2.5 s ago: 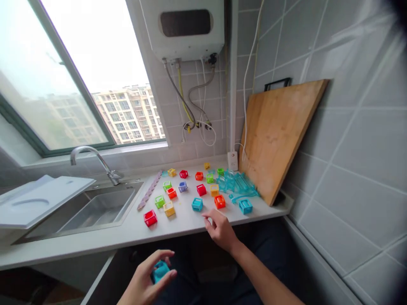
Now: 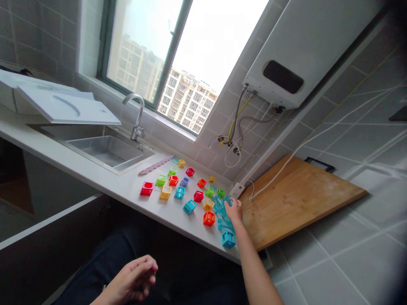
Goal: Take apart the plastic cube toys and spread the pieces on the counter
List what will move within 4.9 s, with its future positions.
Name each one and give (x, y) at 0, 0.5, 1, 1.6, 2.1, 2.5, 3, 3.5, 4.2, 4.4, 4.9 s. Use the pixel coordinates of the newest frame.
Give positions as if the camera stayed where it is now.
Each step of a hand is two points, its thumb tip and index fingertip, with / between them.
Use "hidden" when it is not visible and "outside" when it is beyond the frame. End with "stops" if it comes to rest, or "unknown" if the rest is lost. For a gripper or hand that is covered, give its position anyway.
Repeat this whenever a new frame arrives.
translucent teal track piece: hidden (222, 204) (215, 207) (193, 226) (201, 176) (196, 172) (196, 173) (192, 170) stops
curved translucent teal track piece: hidden (221, 204) (214, 208) (162, 241) (180, 217) (191, 203) (200, 191) (192, 181) (187, 171) (195, 168) (201, 173)
left hand: (158, 259)/(154, 271) (148, 259)/(144, 270) (156, 263)/(155, 263) (166, 240)/(167, 236) (213, 209)/(222, 210) unknown
right hand: (227, 202)/(230, 198) (227, 202)/(231, 201) (214, 208)/(215, 206) (192, 229)/(193, 220) (201, 178)/(203, 177) (195, 172)/(198, 172) (195, 173)/(198, 171) (197, 168)/(198, 168) (199, 180)/(196, 177) (203, 174)/(204, 174) (205, 174)/(208, 175)

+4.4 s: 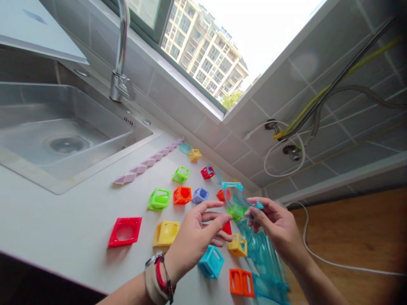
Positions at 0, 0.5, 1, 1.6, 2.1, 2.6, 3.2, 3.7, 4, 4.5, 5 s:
curved translucent teal track piece: (240, 200) (231, 185) (225, 178) (222, 174) (219, 177) (218, 182) (214, 191) stops
translucent teal track piece: hidden hidden hidden hidden hidden hidden hidden hidden hidden (261, 219) (265, 265)
translucent teal track piece: hidden hidden hidden hidden hidden hidden hidden hidden hidden (261, 221) (254, 273)
left hand: (230, 216)/(224, 210) (238, 237)/(236, 240) (238, 241)/(237, 246) (238, 241)/(237, 247) (238, 241)/(237, 247) (239, 243)/(238, 248) (241, 243)/(239, 249) (253, 260)/(248, 265) (252, 262)/(246, 266) (243, 247)/(242, 259) (263, 294)/(253, 257)
right hand: (252, 210)/(249, 203) (236, 186)/(236, 184) (225, 173)/(225, 174) (230, 179)/(226, 175) (228, 187)/(225, 174) (227, 190)/(224, 178) (255, 207)/(251, 199) (269, 243)/(268, 246) (249, 232)/(256, 243) (265, 223)/(270, 235) (271, 284)/(269, 295)

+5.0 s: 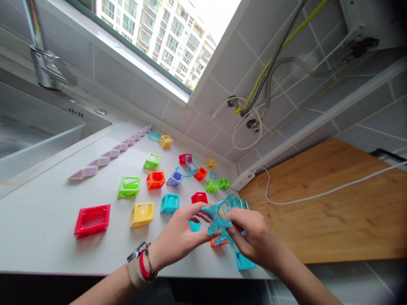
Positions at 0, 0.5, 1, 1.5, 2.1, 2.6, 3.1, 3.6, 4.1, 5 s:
translucent teal track piece: (224, 213) (237, 168) (217, 161) (210, 158) stops
translucent teal track piece: (216, 222) (210, 223) (207, 218) (209, 218) (208, 218) (205, 224) (162, 159) (147, 151) stops
left hand: (221, 233)/(217, 212) (218, 228)/(213, 222) (209, 225)/(212, 217) (209, 227)/(213, 217) (211, 226)/(214, 213) (214, 231)/(206, 210) (168, 165)/(161, 154) (157, 157)/(149, 148) (168, 143)/(153, 148) outside
right hand: (227, 225)/(226, 233) (237, 169)/(239, 176) (221, 164)/(221, 165) (215, 159)/(216, 161) (219, 157)/(220, 159) (233, 245)/(228, 244) (220, 255)/(212, 258) (223, 257)/(213, 261) (221, 257)/(212, 261) (279, 263)/(267, 256)

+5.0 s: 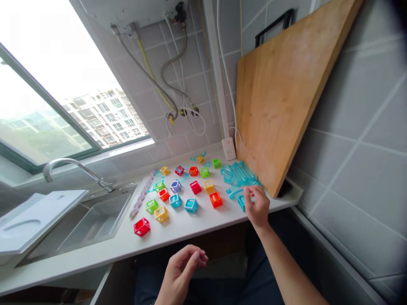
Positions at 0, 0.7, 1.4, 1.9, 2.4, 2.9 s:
wavy translucent teal track piece: hidden (227, 179) (174, 238) outside (169, 304) (162, 256)
wavy translucent teal track piece: hidden (228, 178) (178, 235) outside (184, 291) (208, 222)
left hand: (200, 254)/(206, 259) outside outside outside outside (163, 264)/(163, 258)
right hand: (246, 189)/(242, 191) (224, 175)/(227, 172) (184, 241)/(186, 227) outside outside/(190, 286) (214, 232)/(217, 215)

